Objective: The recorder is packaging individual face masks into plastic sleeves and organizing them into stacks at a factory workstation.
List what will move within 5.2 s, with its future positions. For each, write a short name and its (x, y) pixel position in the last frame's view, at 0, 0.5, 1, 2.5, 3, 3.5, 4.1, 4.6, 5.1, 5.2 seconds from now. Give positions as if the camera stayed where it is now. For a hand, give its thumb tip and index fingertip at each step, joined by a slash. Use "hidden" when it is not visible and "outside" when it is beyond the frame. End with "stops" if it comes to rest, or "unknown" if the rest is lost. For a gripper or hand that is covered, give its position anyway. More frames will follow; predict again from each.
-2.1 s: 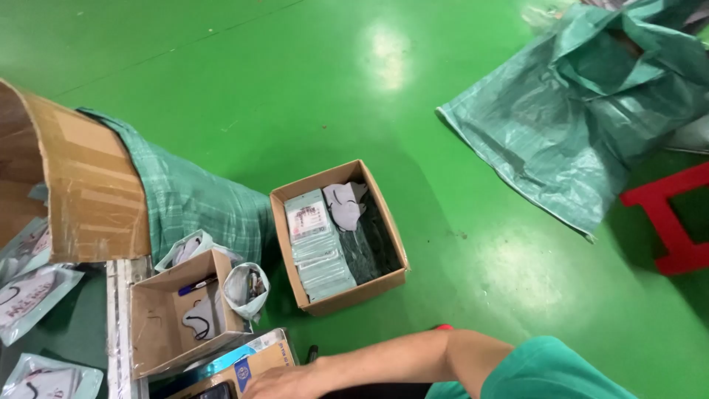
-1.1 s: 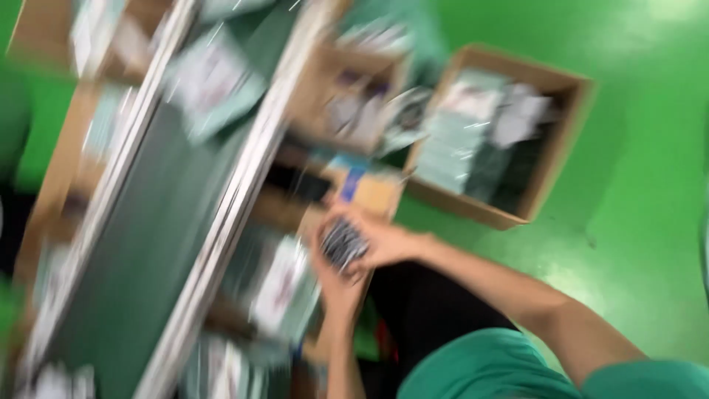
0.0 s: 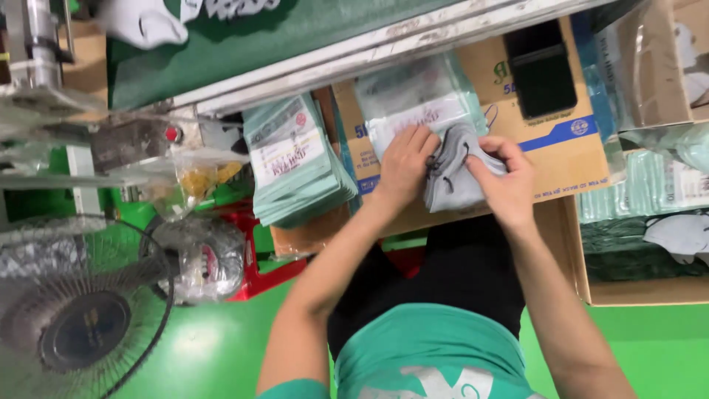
bunch of grey face masks: (460, 172) (459, 168) (415, 161) hidden (470, 113) hidden hidden hidden hidden hidden
bunch of grey face masks: (235, 7) (235, 7) (235, 7) (235, 7) (235, 7) outside (469, 166) (489, 171) (472, 152) (505, 138)
mint green plastic sleeve: (419, 116) (402, 118) (375, 111) (418, 185) (476, 85) hidden hidden hidden hidden hidden
left hand: (429, 158)/(433, 148) (435, 187)/(433, 177) (402, 175)/(397, 164) (391, 189)/(389, 187) (314, 82)/(298, 54) outside (468, 210)/(435, 131) (447, 190)/(434, 146) (424, 155)/(430, 139) (417, 161)/(427, 135)
right hand: (477, 162)/(482, 147) (467, 166)/(482, 158) (451, 182)/(446, 171) (454, 171)/(456, 175) (479, 130)/(476, 115) (479, 94)/(481, 70) (471, 193)/(492, 129) (511, 172)/(519, 150) (498, 141)/(494, 134) (520, 133)/(514, 125)

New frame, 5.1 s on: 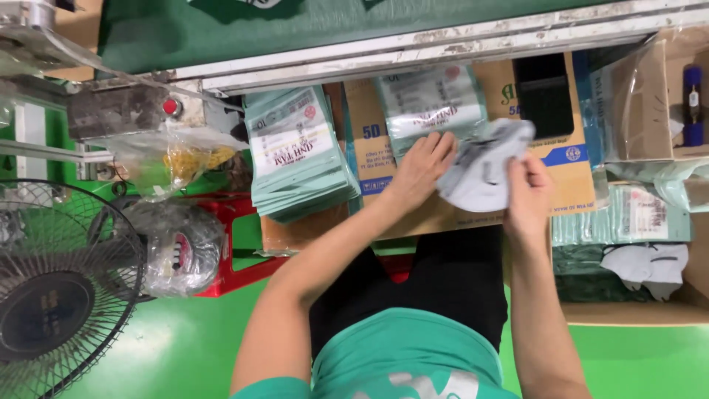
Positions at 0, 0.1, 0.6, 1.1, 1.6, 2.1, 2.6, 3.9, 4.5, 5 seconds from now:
bunch of grey face masks: (485, 166) (520, 156) (514, 169) (469, 178) (461, 174) (456, 134) hidden (460, 212) hidden hidden
mint green plastic sleeve: (432, 109) (434, 102) (437, 114) (429, 108) (447, 105) (448, 117) (556, 182) (513, 179) hidden hidden
mint green plastic sleeve: hidden hidden hidden hidden hidden hidden (450, 111) (450, 111) (445, 113) (442, 128)
thin stack of mint green sleeves: (432, 109) (432, 109) (432, 109) (432, 109) (432, 109) (432, 109) (432, 109) (432, 109) (462, 104) (449, 118)
left hand: (438, 164)/(446, 149) (432, 169)/(447, 144) (433, 174)/(441, 156) (440, 168)/(445, 162) (447, 188)/(430, 163) (455, 202)/(457, 195) (467, 204)/(469, 187) (409, 173)/(410, 163) (404, 132)/(381, 107) (381, 157)/(353, 116)
right hand: (512, 158)/(507, 152) (536, 154)/(529, 146) (548, 160)/(535, 150) (488, 173)/(492, 163) (489, 168)/(498, 157) (475, 186)/(471, 182) (481, 205)/(487, 188) (495, 198)/(493, 185) (476, 125)/(500, 91) (451, 131)/(467, 89)

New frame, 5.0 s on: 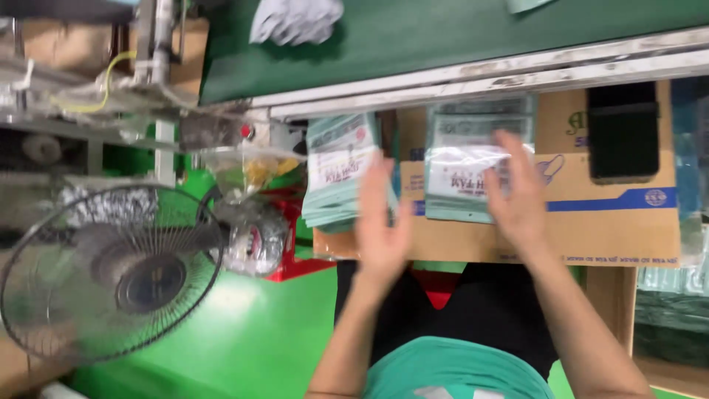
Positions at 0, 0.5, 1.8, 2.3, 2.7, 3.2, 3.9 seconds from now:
bunch of grey face masks: (296, 20) (296, 20) (296, 20) (295, 25) (433, 231) (475, 252) (539, 224)
thick stack of mint green sleeves: (343, 170) (350, 156) (341, 158) (343, 164) stops
left hand: (400, 195)/(374, 157) (305, 169)/(308, 156) (295, 179)/(284, 160) (291, 217)/(269, 188) (426, 237)/(409, 209) (475, 269)/(443, 201) (475, 208)/(482, 198)
right hand: (484, 169)/(502, 129) (365, 180)/(375, 147) (337, 162)/(341, 125) (334, 41)/(313, 31) (467, 253)/(479, 209) (466, 260)/(500, 203) (580, 226)/(578, 207)

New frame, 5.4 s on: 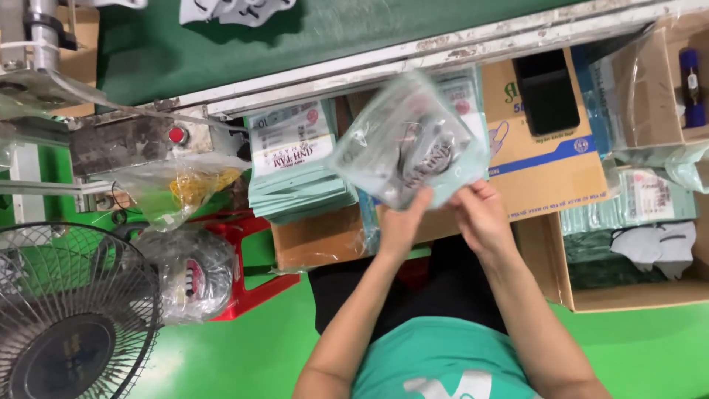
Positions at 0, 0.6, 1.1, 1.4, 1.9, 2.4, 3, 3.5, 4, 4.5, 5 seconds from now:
bunch of grey face masks: (423, 146) (444, 185) (468, 230) (456, 232) hidden hidden hidden hidden hidden hidden hidden
mint green plastic sleeve: (408, 142) (443, 193) (461, 218) (450, 217) (595, 75) hidden hidden hidden hidden hidden hidden
thin stack of mint green sleeves: (460, 105) (460, 105) (460, 105) (460, 105) (460, 105) (460, 105) (460, 105) (460, 105) (460, 105) (425, 126) (432, 114)
left hand: (422, 189)/(417, 181) (433, 207)/(434, 193) (419, 210)/(418, 207) (436, 217)/(434, 212) (282, 167)/(269, 144) (265, 163)/(252, 145) (266, 168)/(254, 151) (269, 167)/(261, 152) (278, 170)/(240, 145) (407, 133)/(380, 112) (678, 376)/outside
right hand: (453, 190)/(447, 188) (464, 203)/(468, 178) (500, 178)/(499, 173) (476, 201)/(473, 189) (570, 123)/(554, 122) (324, 191)/(335, 150) (313, 154)/(326, 127) (315, 156)/(326, 127) (356, 161)/(371, 119) (459, 107)/(484, 81) (522, 114)/(562, 78)

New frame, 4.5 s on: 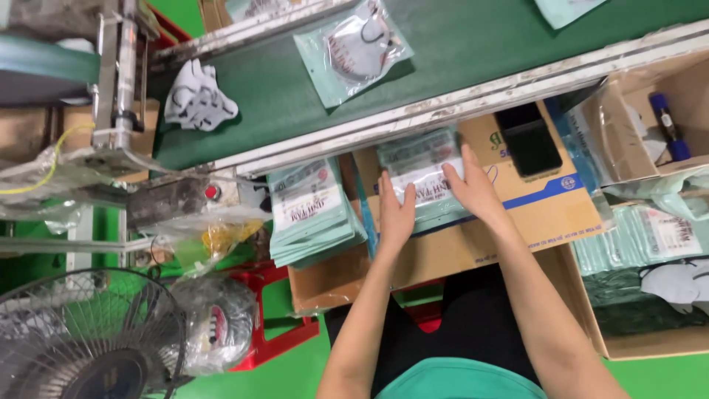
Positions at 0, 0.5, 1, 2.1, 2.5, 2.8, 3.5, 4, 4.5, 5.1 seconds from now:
bunch of grey face masks: (198, 96) (198, 96) (198, 96) (419, 229) (441, 229) (446, 234) (515, 199) (456, 227) (425, 209) (406, 195)
mint green plastic sleeve: (425, 183) (427, 178) (427, 178) (427, 178) (427, 178) (427, 178) (422, 174) (410, 175) (400, 174) (409, 192)
thin stack of mint green sleeves: (425, 181) (426, 165) stops
left hand: (409, 188)/(385, 172) (615, 375)/(644, 343) (525, 257)/(575, 175) (427, 232)/(446, 217) (446, 247)/(400, 193) (452, 262)/(415, 201) (431, 215)/(437, 203) (429, 207)/(429, 200) (407, 219)/(397, 204) (472, 284)/(470, 282)
right hand: (453, 164)/(473, 141) (511, 166)/(541, 135) (515, 169)/(538, 135) (452, 238)/(456, 200) (441, 244)/(454, 186) (439, 255)/(459, 189) (524, 206)/(528, 194) (461, 220)/(456, 208) (448, 215)/(449, 201) (463, 214)/(451, 208)

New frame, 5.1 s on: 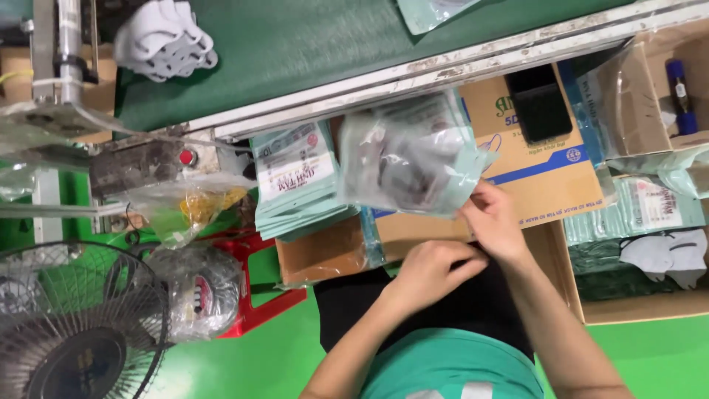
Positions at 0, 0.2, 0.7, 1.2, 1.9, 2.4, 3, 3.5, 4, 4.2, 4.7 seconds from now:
bunch of grey face masks: (412, 168) (426, 184) (469, 233) (454, 238) hidden hidden hidden hidden hidden hidden hidden
mint green plastic sleeve: (412, 164) (435, 200) (460, 219) (451, 221) hidden hidden hidden hidden hidden hidden hidden
thin stack of mint green sleeves: (432, 111) (432, 111) (432, 111) (432, 111) (418, 148) (423, 136) (424, 129) (421, 142) (414, 142) (411, 145) (407, 147)
left hand: (474, 263)/(472, 260) (417, 202)/(418, 177) (410, 206)/(411, 194) (426, 211)/(420, 212) (389, 179)/(377, 154) (391, 167)/(384, 149) (386, 153)/(379, 134) (392, 171)/(379, 153) (397, 159)/(368, 139) (395, 152)/(363, 134) (376, 177)/(333, 156)
right hand: (470, 190)/(457, 183) (469, 206)/(476, 192) (508, 184)/(509, 173) (481, 195)/(478, 184) (483, 146)/(480, 136) (465, 158)/(473, 133) (449, 147)/(475, 109) (445, 172)/(469, 136) (434, 142)/(457, 110) (430, 141)/(452, 110) (448, 145)/(459, 115)

